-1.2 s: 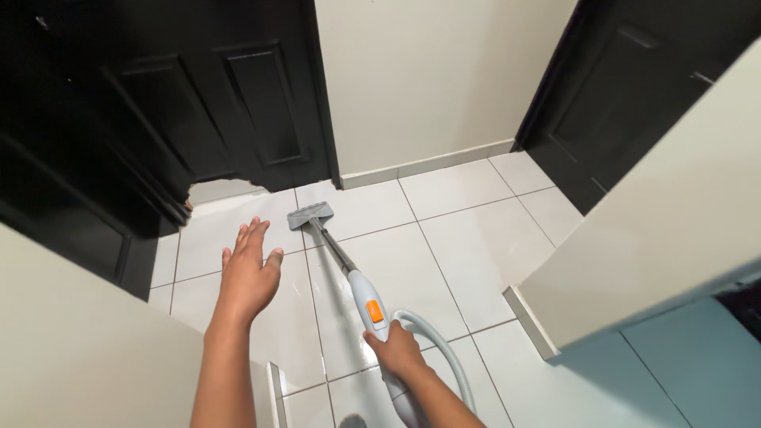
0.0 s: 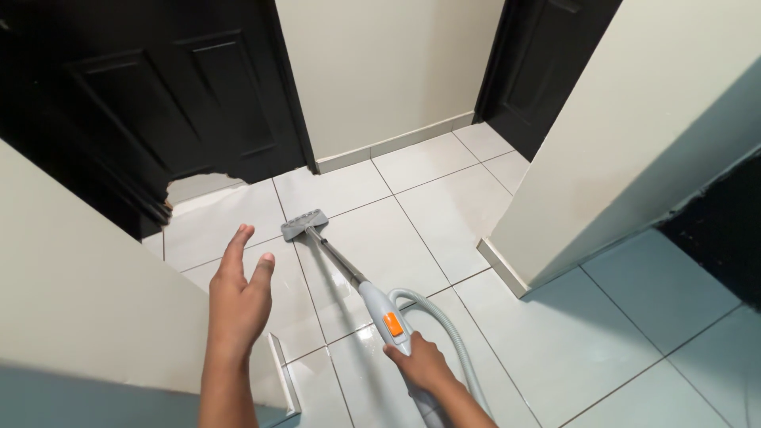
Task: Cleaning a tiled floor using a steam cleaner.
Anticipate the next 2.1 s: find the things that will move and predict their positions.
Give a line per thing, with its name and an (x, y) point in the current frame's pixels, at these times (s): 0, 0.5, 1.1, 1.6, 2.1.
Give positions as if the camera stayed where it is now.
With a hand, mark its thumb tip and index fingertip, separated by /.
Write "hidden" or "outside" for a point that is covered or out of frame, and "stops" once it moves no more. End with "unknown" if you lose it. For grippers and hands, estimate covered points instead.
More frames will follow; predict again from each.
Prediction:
gray steam cleaner wand with orange button: (378, 303) (366, 302) (329, 236) (336, 182) (347, 183)
left hand: (268, 256)/(250, 227) (220, 267)/(199, 244) (223, 206)/(206, 192) (233, 175)/(219, 165) (242, 184)/(229, 177)
right hand: (384, 348)/(411, 347) (370, 349)/(400, 353) (326, 267)/(352, 275) (337, 205)/(357, 212) (351, 207)/(372, 209)

